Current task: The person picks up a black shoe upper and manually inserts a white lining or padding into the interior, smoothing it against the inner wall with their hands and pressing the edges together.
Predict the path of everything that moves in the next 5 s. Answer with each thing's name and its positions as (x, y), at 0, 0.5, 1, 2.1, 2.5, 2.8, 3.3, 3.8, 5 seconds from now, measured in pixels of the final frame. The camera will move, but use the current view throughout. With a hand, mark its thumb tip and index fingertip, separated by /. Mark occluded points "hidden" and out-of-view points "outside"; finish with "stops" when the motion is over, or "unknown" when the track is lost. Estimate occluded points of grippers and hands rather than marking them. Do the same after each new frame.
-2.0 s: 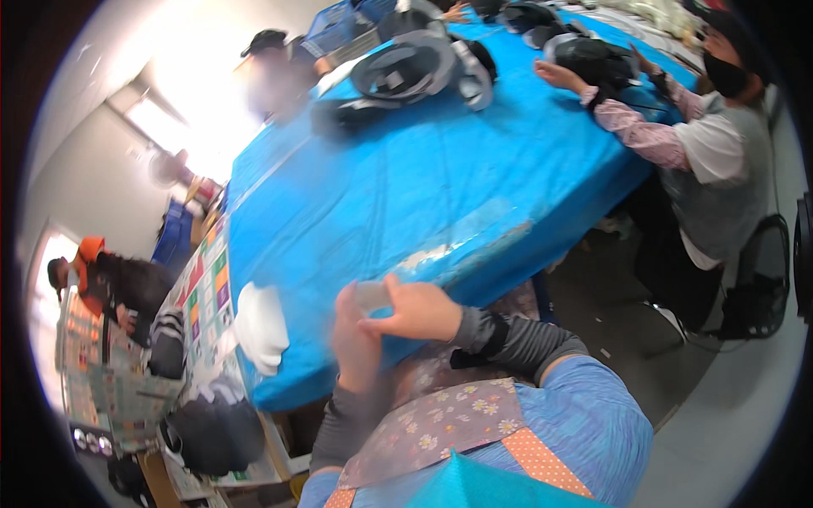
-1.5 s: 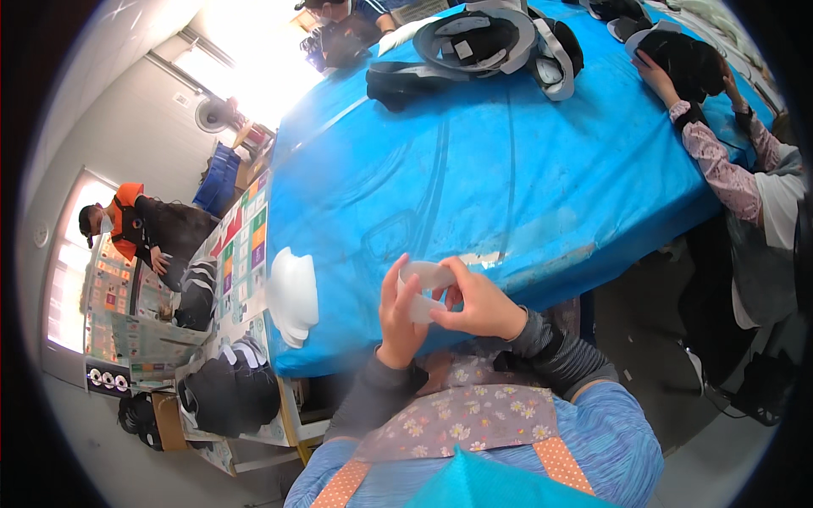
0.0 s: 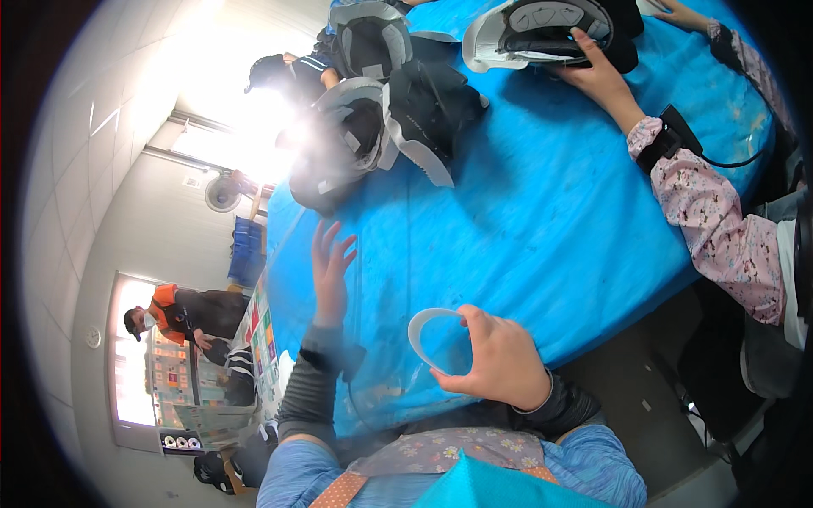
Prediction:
white curved padding insert: (426, 333) (421, 341) (423, 351) (434, 339) (451, 326) (462, 324) (367, 445) (346, 416) (315, 407)
black shoe upper with gray lining: (343, 131) (343, 131) (349, 147) (365, 288) (305, 346) (314, 385) (328, 442) (321, 451) (324, 456)
left hand: (337, 249)/(322, 222) (337, 183)/(351, 184) (348, 171)/(359, 173) (344, 336)/(348, 339) (327, 392)/(333, 389) (328, 403)/(336, 401) (332, 413)/(345, 420) (317, 403)/(298, 369) (297, 409)/(307, 372)
right hand: (437, 371)/(463, 309) (440, 379)/(459, 319) (444, 390)/(459, 324) (448, 377)/(467, 317) (461, 362)/(479, 305) (472, 358)/(487, 304) (384, 471)/(368, 418) (365, 442)/(359, 400) (338, 426)/(339, 396)

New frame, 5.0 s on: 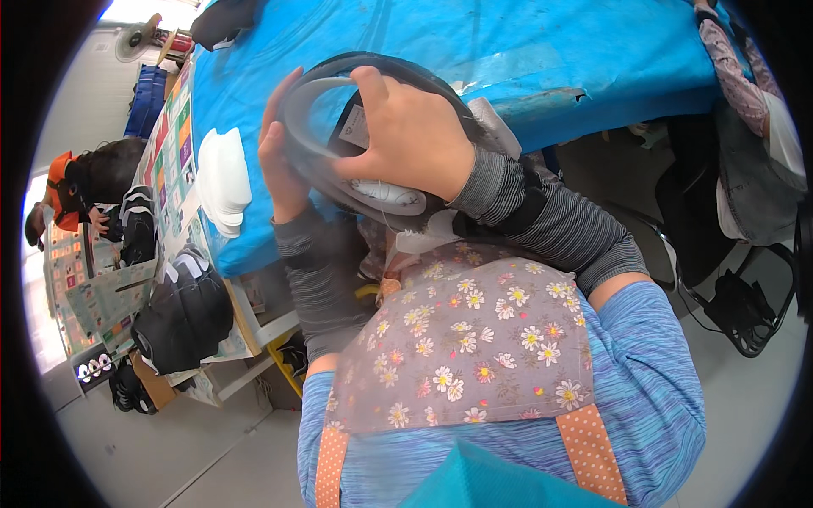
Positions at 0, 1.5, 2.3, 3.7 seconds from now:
white curved padding insert: (305, 121) (303, 118) (308, 122) (343, 83)
black shoe upper with gray lining: (381, 142) (383, 152) (387, 154) (406, 136)
left hand: (272, 121)/(294, 73) (306, 93)/(293, 91) (304, 93)/(292, 99) (319, 121)/(313, 74)
right hand: (337, 161)/(365, 87) (328, 168)/(352, 91) (331, 180)/(356, 145) (396, 93)/(386, 63)

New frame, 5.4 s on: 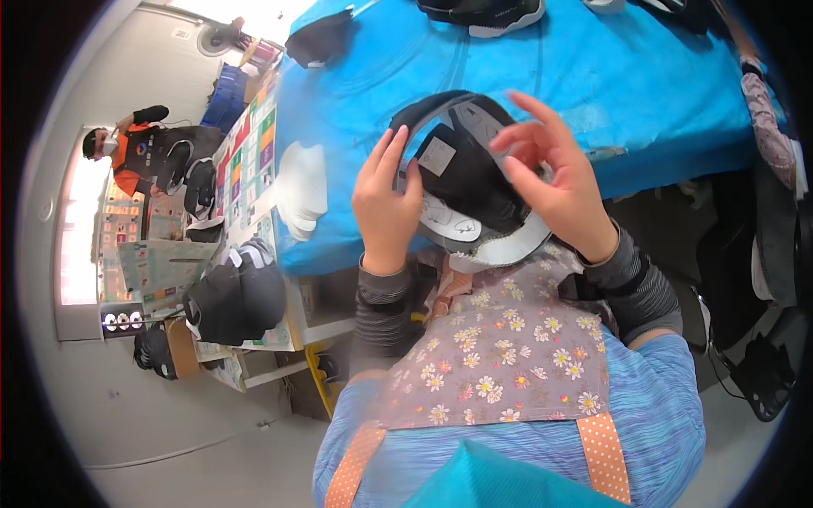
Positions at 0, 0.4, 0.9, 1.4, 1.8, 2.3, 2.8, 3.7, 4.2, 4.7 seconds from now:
white curved padding insert: (417, 133) (409, 132) hidden hidden hidden hidden (411, 144) (423, 132) (432, 126) (430, 121)
left hand: (411, 160)/(401, 126) (394, 150)/(393, 137) (394, 147)/(386, 150) (394, 151)/(385, 154) (392, 159)/(384, 166) (395, 167)/(387, 165) (394, 174)/(390, 161) (399, 171)/(393, 162) (400, 165)/(394, 159) (395, 163)/(390, 159)
right hand: (513, 169)/(504, 105) (440, 119)/(435, 114) (438, 123)/(432, 119) (434, 127)/(424, 124) (431, 129)/(425, 126) (438, 130)/(428, 123) (446, 125)/(442, 120) (460, 117)/(465, 112) (473, 112)/(481, 106) (485, 116)/(486, 100)

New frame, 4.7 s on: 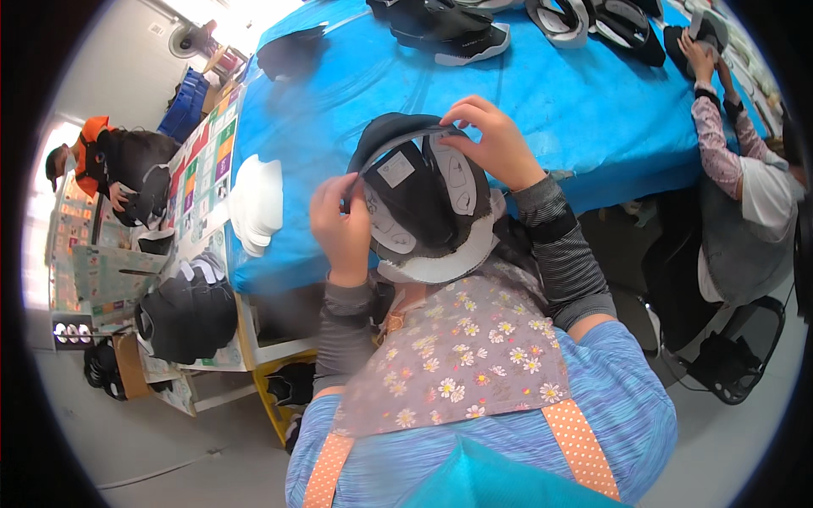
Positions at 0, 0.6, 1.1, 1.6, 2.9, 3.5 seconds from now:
white curved padding insert: (394, 140) (408, 125) (409, 130) (415, 152) (409, 158) (405, 153)
black shoe upper with gray lining: (424, 194) (434, 207) (429, 194) (448, 239) (429, 239) (429, 243)
left hand: (356, 179)/(351, 174) (368, 156)/(361, 151) (379, 147)/(373, 137) (382, 162)/(376, 150) (375, 180)/(366, 156) (374, 178)/(365, 176)
right hand: (445, 138)/(448, 123) (465, 140)/(463, 123) (467, 127)/(464, 118) (464, 141)/(468, 137) (445, 150)/(451, 134) (450, 154)/(465, 149)

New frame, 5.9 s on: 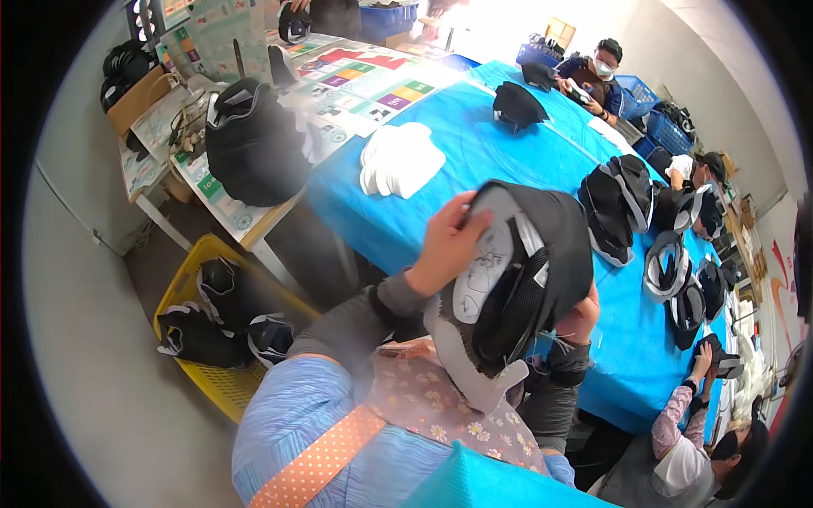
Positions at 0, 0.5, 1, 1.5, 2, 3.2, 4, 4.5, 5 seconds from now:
black shoe upper with gray lining: (511, 286) (460, 218) (234, 63) (239, 119) (247, 131) (254, 138) stops
left hand: (490, 221)/(489, 205) (387, 217)/(386, 204) (260, 131)/(207, 119) (264, 162)/(226, 138) (214, 90)/(232, 68) (182, 180)/(191, 166) (427, 190)/(414, 162) (386, 157)/(380, 148) (395, 166)/(384, 145)
right hand: (578, 288)/(569, 265) (503, 204)/(493, 175) (294, 33)/(302, 18) (246, 107)/(257, 86) (240, 85)/(280, 74) (511, 323)/(499, 303) (524, 370)/(520, 355) (520, 378)/(516, 368) (514, 376)/(510, 366)

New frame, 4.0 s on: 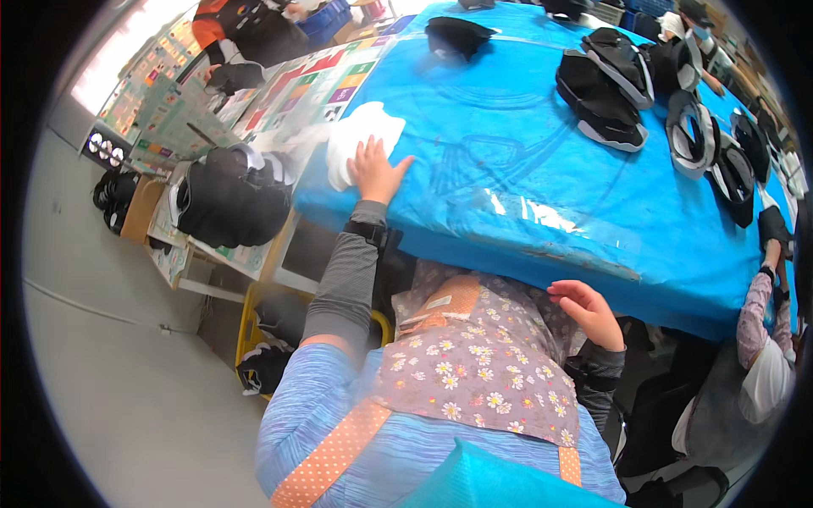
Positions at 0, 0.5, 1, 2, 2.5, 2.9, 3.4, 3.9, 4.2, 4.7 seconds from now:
white curved padding insert: (367, 140) (365, 134) (363, 132) (530, 254) (540, 220) (586, 222) (633, 238) (631, 264) (628, 262) (668, 221)
black shoe upper with white trim: (600, 102) (600, 102) (600, 102) (600, 102) (600, 102) (600, 102) (600, 102) (603, 104) (610, 104) (606, 220)
left hand: (404, 158)/(379, 139) (355, 147)/(347, 143) (368, 150)/(349, 137) (520, 229)/(527, 219) (535, 214)/(547, 180) (566, 225)/(609, 211) (605, 200)/(628, 161) (587, 131)/(586, 128) (583, 124)/(586, 121) (621, 182)/(624, 174)
right hand: (562, 302)/(555, 286) (565, 311)/(561, 300) (558, 311)/(555, 300) (575, 280)/(570, 258) (577, 237)/(571, 238) (567, 229)/(575, 215) (635, 251)/(631, 240) (628, 280)/(641, 260) (620, 283)/(642, 258) (644, 233)/(680, 231)

